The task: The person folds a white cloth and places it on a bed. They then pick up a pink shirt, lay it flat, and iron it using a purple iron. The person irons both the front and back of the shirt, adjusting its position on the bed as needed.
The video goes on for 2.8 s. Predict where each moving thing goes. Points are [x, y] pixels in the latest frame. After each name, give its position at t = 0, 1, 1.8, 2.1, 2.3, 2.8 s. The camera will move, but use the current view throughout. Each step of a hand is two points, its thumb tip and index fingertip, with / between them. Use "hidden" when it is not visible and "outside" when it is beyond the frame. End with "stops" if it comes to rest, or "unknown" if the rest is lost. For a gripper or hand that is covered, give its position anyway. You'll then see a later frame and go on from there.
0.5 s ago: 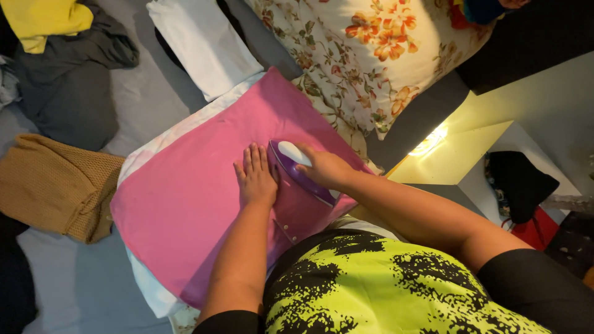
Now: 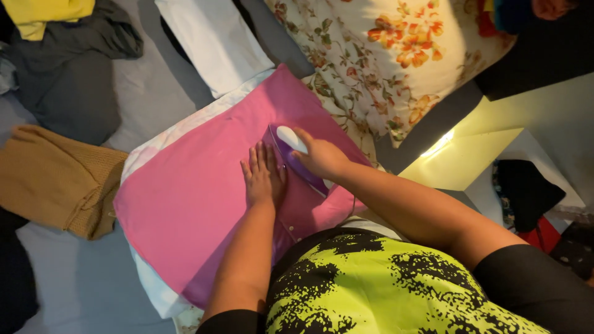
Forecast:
purple and white iron: [299, 158] [288, 149] [323, 164] [349, 171] [352, 168] [362, 168]
left hand: [282, 167]/[268, 146] [275, 165]/[258, 151] [262, 176]/[241, 160] [279, 171]/[256, 156] [332, 181]/[323, 159] [324, 182]/[321, 163]
right hand: [296, 155]/[297, 132] [282, 143]/[286, 125] [318, 158]/[321, 135] [349, 165]/[354, 145] [353, 164]/[359, 145] [361, 165]/[366, 145]

